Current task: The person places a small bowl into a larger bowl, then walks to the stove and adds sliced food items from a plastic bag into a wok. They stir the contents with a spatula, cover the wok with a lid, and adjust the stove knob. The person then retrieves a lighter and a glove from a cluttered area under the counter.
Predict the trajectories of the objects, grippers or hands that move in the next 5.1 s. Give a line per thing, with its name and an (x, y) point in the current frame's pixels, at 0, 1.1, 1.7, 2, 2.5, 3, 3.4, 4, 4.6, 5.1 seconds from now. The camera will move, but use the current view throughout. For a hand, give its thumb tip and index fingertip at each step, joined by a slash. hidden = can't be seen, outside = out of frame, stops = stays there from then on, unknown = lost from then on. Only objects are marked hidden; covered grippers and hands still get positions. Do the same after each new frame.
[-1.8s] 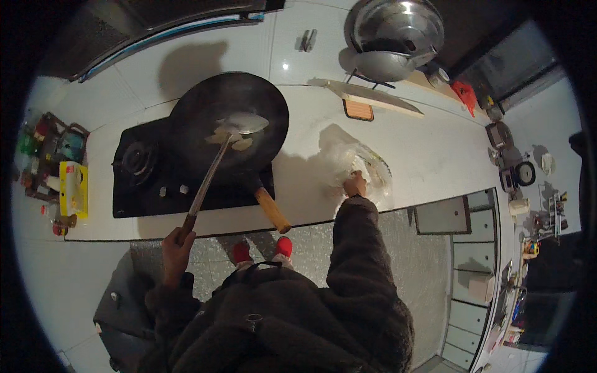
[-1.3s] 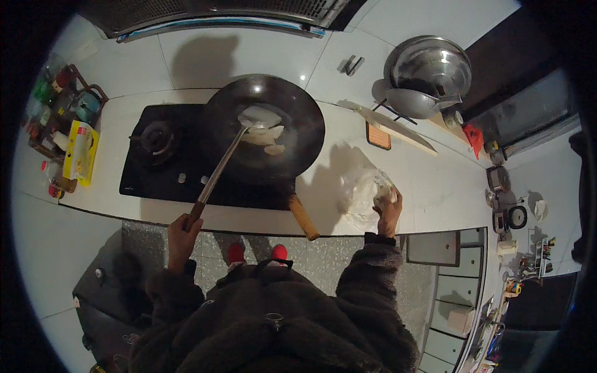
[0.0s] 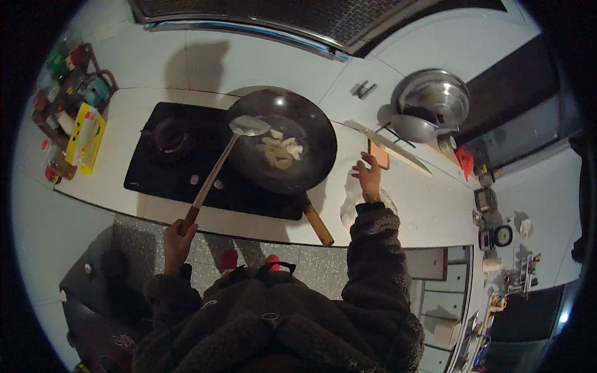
metal spatula with wooden handle: (217, 168) (240, 173) (255, 163) (247, 143) (236, 149) (223, 149) (219, 153) (238, 161) (284, 155) (342, 147)
white dumplings: (293, 149) (293, 149) (309, 133) (301, 126) (286, 132) (286, 132) (286, 132) hidden hidden hidden
left hand: (194, 225)/(188, 232) (225, 219)/(213, 219) (246, 200)/(234, 200) (241, 184)/(229, 186) (230, 186)/(217, 190) (216, 191)/(204, 191) (210, 193)/(198, 196) (224, 197)/(213, 199) (266, 191)/(257, 184) (260, 190)/(262, 174)
right hand: (358, 162)/(361, 153) (371, 226)/(369, 224) (372, 230)/(370, 226) (371, 234)/(369, 230) (368, 231)/(366, 228) (367, 234)/(365, 230) (365, 236)/(363, 233) (363, 238)/(361, 235) (327, 193)/(331, 166) (360, 165)/(360, 162)

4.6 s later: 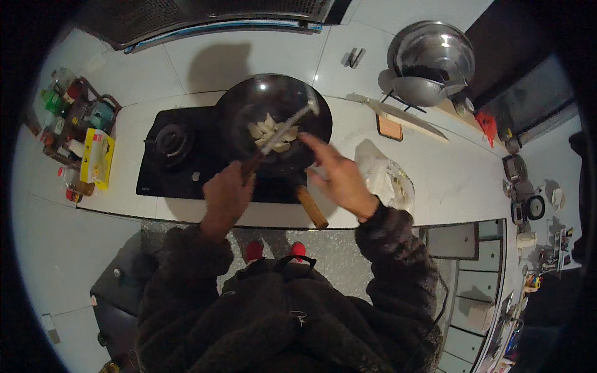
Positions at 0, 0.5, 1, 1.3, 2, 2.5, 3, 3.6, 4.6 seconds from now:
metal spatula with wooden handle: (275, 139) (327, 120) (320, 130) (316, 135) (309, 128) (308, 129) (287, 136) (293, 151) (293, 151)
left hand: (251, 177)/(242, 172) (244, 177)/(242, 161) (221, 201)/(221, 198) (222, 200)/(221, 196) (214, 204)/(213, 202) (218, 202)/(217, 200) (226, 202)/(225, 200) (222, 206)/(221, 203) (235, 221)/(233, 219)
right hand: (314, 171)/(309, 141) (345, 135)/(346, 132) (339, 147)/(339, 147) (337, 150)/(336, 150) (330, 152)/(333, 151) (318, 156)/(322, 152) (302, 162)/(295, 159) (363, 193)/(362, 187) (375, 196)/(374, 194)

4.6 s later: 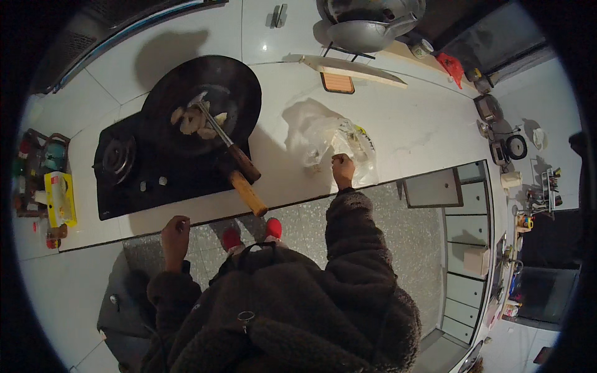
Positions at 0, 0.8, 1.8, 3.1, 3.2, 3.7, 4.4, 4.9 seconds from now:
white dumpling: hidden (338, 158) (221, 111) stops
white dumplings: hidden hidden hidden hidden hidden (339, 149) (348, 166) (348, 167)
left hand: (187, 221)/(186, 219) (186, 220)/(184, 219) (171, 222)/(170, 222) (179, 219)/(177, 217) (178, 219)/(177, 217) (175, 220)/(174, 218) (177, 210)/(175, 208) (176, 206)/(174, 204)
right hand: (333, 157)/(332, 156) (329, 161)/(337, 155) (338, 125)/(340, 114) (314, 151)/(320, 141) (317, 151)/(320, 143) (329, 150)/(339, 147) (339, 163)/(349, 162) (341, 164)/(351, 163)

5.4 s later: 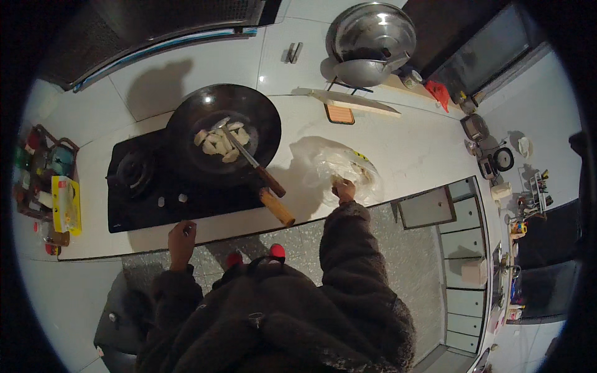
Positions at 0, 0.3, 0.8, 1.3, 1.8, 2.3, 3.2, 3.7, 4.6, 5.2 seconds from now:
clear plastic bag of dumplings: (347, 171) (347, 171) (347, 171) (347, 171) (347, 171) (366, 166) (430, 331) outside outside outside
white dumplings: (338, 181) (332, 179) (330, 159) (212, 143) hidden hidden hidden hidden hidden hidden
left hand: (194, 226)/(192, 224) (195, 234)/(193, 232) (198, 233)/(196, 232) (186, 236)/(185, 234) (251, 240)/(244, 226) (324, 164)/(319, 166) (406, 325)/(433, 314) outside outside outside
right hand: (334, 179)/(338, 179) (328, 180)/(335, 179) (328, 163)/(332, 156) (304, 153)/(304, 146) (371, 199)/(385, 197) (405, 164)/(403, 168) (446, 336)/(443, 330) outside outside outside

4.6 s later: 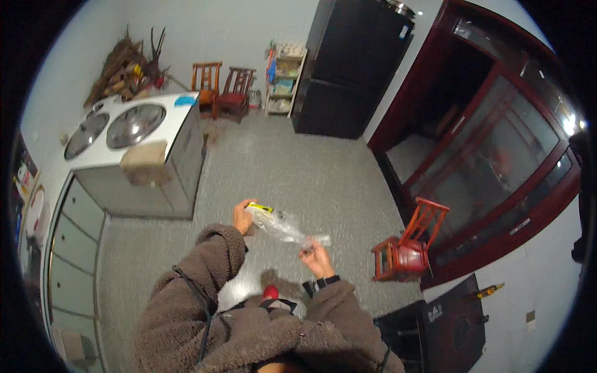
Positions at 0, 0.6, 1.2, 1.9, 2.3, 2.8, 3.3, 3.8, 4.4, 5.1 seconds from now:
clear plastic bag of dumplings: (273, 222) (312, 159) (341, 127) (331, 102) (330, 101) (327, 101) (326, 109) (332, 105) (340, 120) (332, 98)
black lower fridge door: (334, 110) (334, 110) (334, 110) (334, 110) (334, 110) (334, 110) (320, 111) (316, 105) (311, 102) (305, 104)
left hand: (255, 209)/(257, 203) (310, 153)/(311, 151) (343, 115)/(345, 116) (327, 105)/(327, 103) (329, 102)/(329, 102) (322, 104)/(322, 106) (322, 113)/(321, 116) (329, 107)/(329, 109) (322, 99)/(315, 92) (314, 98)/(305, 97)
right hand: (312, 239)/(308, 238) (340, 150)/(337, 149) (343, 126)/(339, 126) (334, 103)/(334, 100) (332, 99)/(332, 99) (328, 97)/(327, 97) (338, 98)/(338, 94) (327, 103)/(326, 98) (339, 116)/(339, 117) (328, 97)/(328, 98)

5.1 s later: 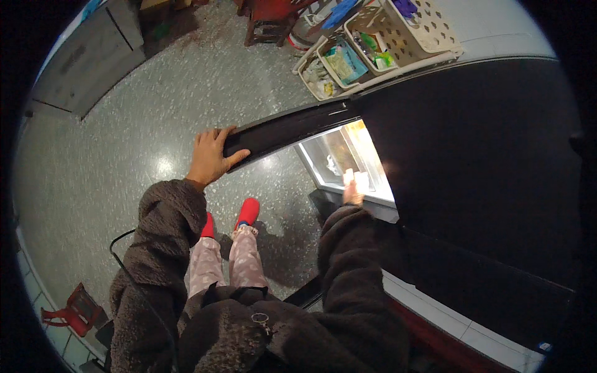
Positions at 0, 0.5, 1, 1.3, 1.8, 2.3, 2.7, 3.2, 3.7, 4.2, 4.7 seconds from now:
black lower fridge door: (289, 129) (309, 169) (334, 166) hidden hidden hidden hidden hidden hidden hidden hidden
left hand: (246, 155)/(234, 127) (292, 225)/(288, 211) (141, 200)/(140, 194) (108, 260)/(109, 259) (72, 282)/(76, 284) (75, 312)/(77, 315) (76, 326)/(78, 325) unknown
right hand: (352, 173)/(352, 173) (315, 245)/(317, 238) (357, 193)/(359, 178) (216, 99)/(223, 92) (91, 95)/(99, 91) (58, 109)/(62, 111) unknown

